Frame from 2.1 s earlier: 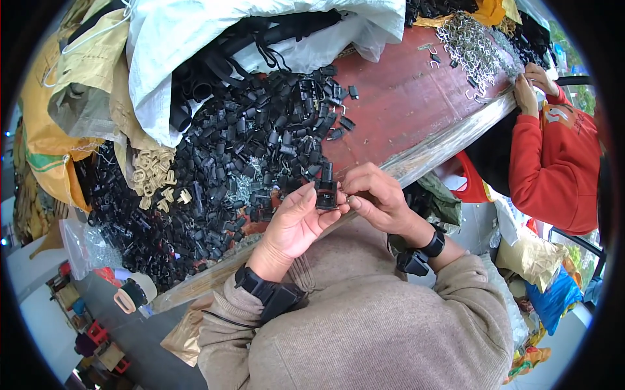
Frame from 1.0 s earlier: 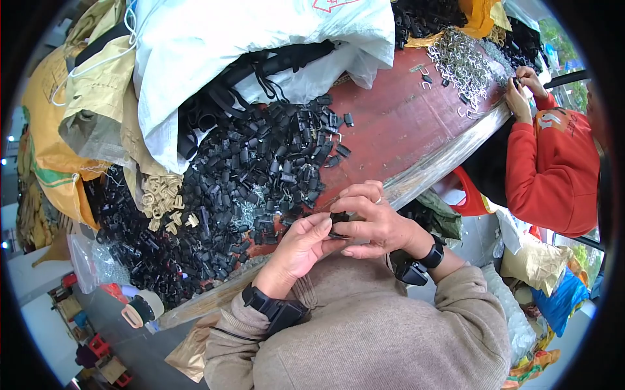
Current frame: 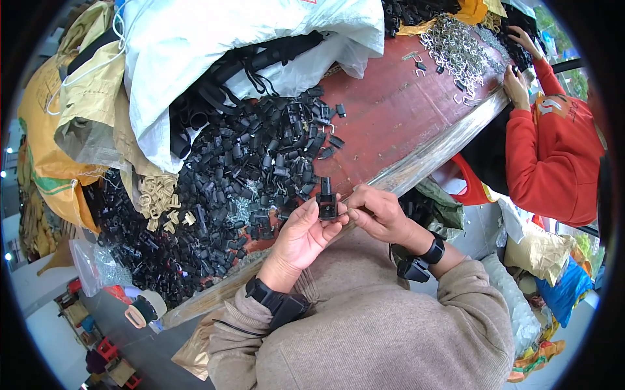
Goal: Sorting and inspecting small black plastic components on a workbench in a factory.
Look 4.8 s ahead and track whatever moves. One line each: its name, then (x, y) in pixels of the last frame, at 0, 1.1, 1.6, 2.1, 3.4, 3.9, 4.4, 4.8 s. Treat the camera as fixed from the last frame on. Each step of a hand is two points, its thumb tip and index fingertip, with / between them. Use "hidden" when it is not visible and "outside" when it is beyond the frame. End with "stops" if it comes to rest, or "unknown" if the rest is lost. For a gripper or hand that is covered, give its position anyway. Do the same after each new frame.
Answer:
black plastic core with stem: (327, 202) (337, 202) (338, 203) (335, 208) (333, 209) (341, 204) (324, 208) (305, 223)
left hand: (310, 201)/(332, 195) (327, 208)/(337, 199) (331, 209)/(341, 202) (325, 210)/(335, 205) (323, 212)/(335, 207) (331, 209)/(343, 202) (317, 216)/(328, 208) (297, 231)/(308, 222)
right hand: (349, 212)/(353, 208) (346, 210)/(351, 210) (347, 212)/(352, 207) (525, 155)/(528, 152) (427, 165)/(430, 163) (462, 152)/(461, 150) (381, 173)/(383, 171) (378, 164)/(381, 165)

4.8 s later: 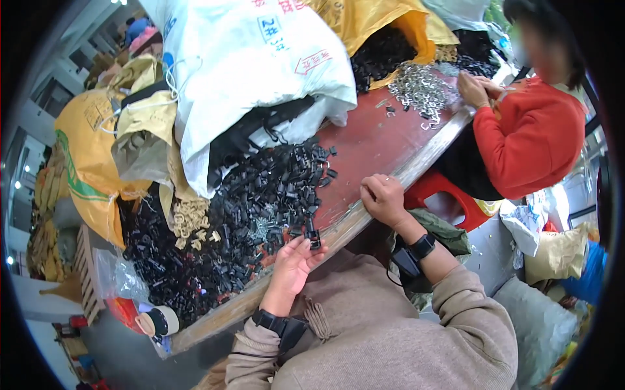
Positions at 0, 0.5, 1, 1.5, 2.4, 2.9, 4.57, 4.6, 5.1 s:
black plastic core with stem: (312, 236) (302, 238) (296, 235) (296, 239) (307, 244) (268, 239) (211, 260) (211, 259) (231, 241)
left hand: (306, 242)/(315, 237) (293, 240)/(303, 236) (288, 237)/(294, 231) (288, 238)/(295, 234) (297, 247)/(306, 242) (258, 239)/(273, 235) (204, 266)/(212, 260) (204, 266)/(212, 259) (224, 248)/(235, 238)
right hand: (366, 186)/(368, 185) (362, 182)/(365, 182) (356, 182)/(361, 181) (355, 183)/(358, 181) (366, 190)/(368, 189) (335, 181)/(334, 170) (226, 236)/(221, 232) (227, 236)/(222, 232) (252, 226)/(256, 233)

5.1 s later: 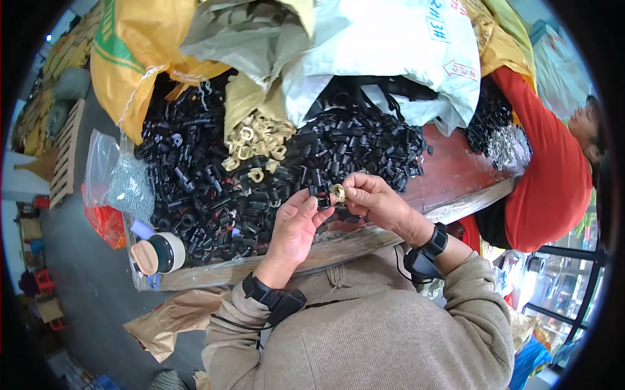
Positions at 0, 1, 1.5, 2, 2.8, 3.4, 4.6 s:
black plastic core with stem: (320, 194) (394, 188) (388, 201) (383, 204) (386, 210) (369, 206) (374, 209)
beige plastic button ring: (338, 193) (421, 188) (397, 206) (383, 205) (386, 208) (368, 208) (374, 210)
left hand: (312, 199)/(323, 191) (389, 191)/(393, 187) (384, 205)/(388, 199) (377, 206)/(381, 204) (378, 209)/(381, 211) (363, 206)/(370, 209) (371, 210)/(374, 207)
right hand: (350, 188)/(347, 196) (425, 192)/(419, 191) (405, 202)/(400, 203) (391, 202)/(391, 203) (395, 204)/(394, 205) (391, 220)/(392, 212) (392, 210)/(385, 204)

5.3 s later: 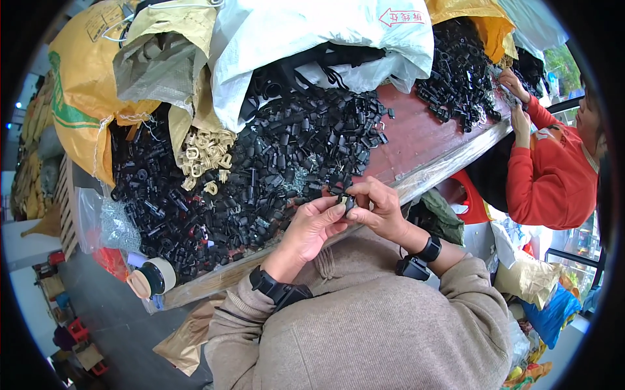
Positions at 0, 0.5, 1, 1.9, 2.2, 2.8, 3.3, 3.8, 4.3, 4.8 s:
black plastic core with stem: (346, 201) (350, 209) (349, 210) (307, 159) (315, 164) (336, 163) (354, 152) (364, 161) (371, 170) (349, 162)
beige plastic button ring: (344, 201) (346, 208) (343, 214) (300, 163) (307, 166) (333, 166) (350, 155) (360, 162) (367, 170) (344, 162)
black cylindrical handle shell: hidden hidden hidden (333, 61) (334, 65) (364, 96) (381, 130) (400, 133) (401, 129) (422, 136)
left hand: (338, 205)/(345, 200) (344, 213)/(352, 211) (346, 220)/(354, 216) (300, 165)/(307, 157) (307, 168)/(311, 156) (332, 165)/(334, 154) (350, 155)/(350, 144) (364, 160)/(362, 147) (370, 172)/(370, 161) (348, 157)/(347, 148)
right hand: (347, 213)/(351, 192) (348, 229)/(352, 195) (345, 235)/(350, 188) (340, 70)/(340, 55) (341, 80)/(337, 63) (365, 106)/(368, 87) (384, 147)/(379, 124) (410, 152)/(391, 125) (405, 129)/(390, 121) (424, 136)/(415, 126)

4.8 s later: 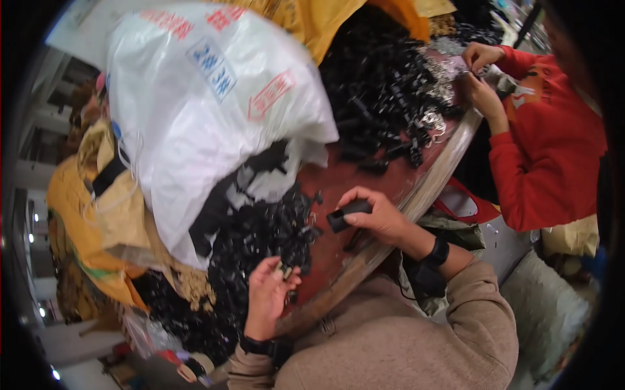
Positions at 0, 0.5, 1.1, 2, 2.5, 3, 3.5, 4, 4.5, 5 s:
black plastic core with stem: (284, 271) (295, 292) (284, 300) hidden hidden hidden hidden hidden hidden hidden
beige plastic button ring: (279, 274) (293, 292) (284, 298) hidden hidden hidden hidden hidden hidden hidden
black cylindrical handle shell: (349, 214) (315, 283) (301, 294) (314, 290) (331, 285) (329, 274) (331, 266) (317, 292) (311, 294) (311, 304)
left hand: (279, 271)/(282, 257) (290, 294)/(296, 282) (283, 302)/(289, 289) (295, 287)/(296, 270) (314, 273)/(316, 256) (291, 246)/(311, 236) (314, 254)/(321, 235) (324, 297)/(315, 276) (317, 304)/(312, 283) (318, 311)/(307, 293)
right hand: (347, 218)/(341, 204) (321, 295)/(310, 275) (301, 309)/(291, 289) (319, 302)/(301, 270) (333, 310)/(301, 273) (328, 291)/(315, 274) (326, 285)/(315, 259) (320, 303)/(299, 262) (316, 310)/(296, 273) (315, 310)/(295, 282)

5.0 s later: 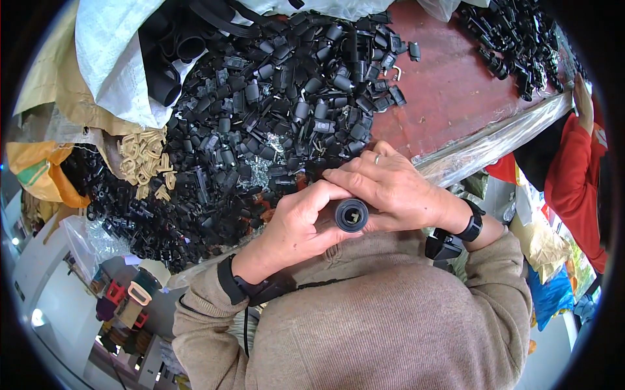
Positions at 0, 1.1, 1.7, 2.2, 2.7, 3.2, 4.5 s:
black cylindrical handle shell: (352, 215) (354, 228) (472, 195) hidden hidden hidden hidden
black plastic core with stem: hidden hidden hidden hidden (171, 177) (161, 202) (132, 206)
left hand: (358, 228)/(348, 196) (350, 230)/(355, 185) (319, 228)/(321, 193) (190, 203)/(176, 187) (170, 192)/(160, 177) (160, 206)/(151, 196) (137, 198)/(142, 186)
right hand: (352, 226)/(332, 171) (352, 221)/(319, 192) (464, 206)/(474, 184) (442, 184)/(442, 179) (383, 181)/(377, 164) (362, 180)/(354, 171) (319, 152)/(315, 147)

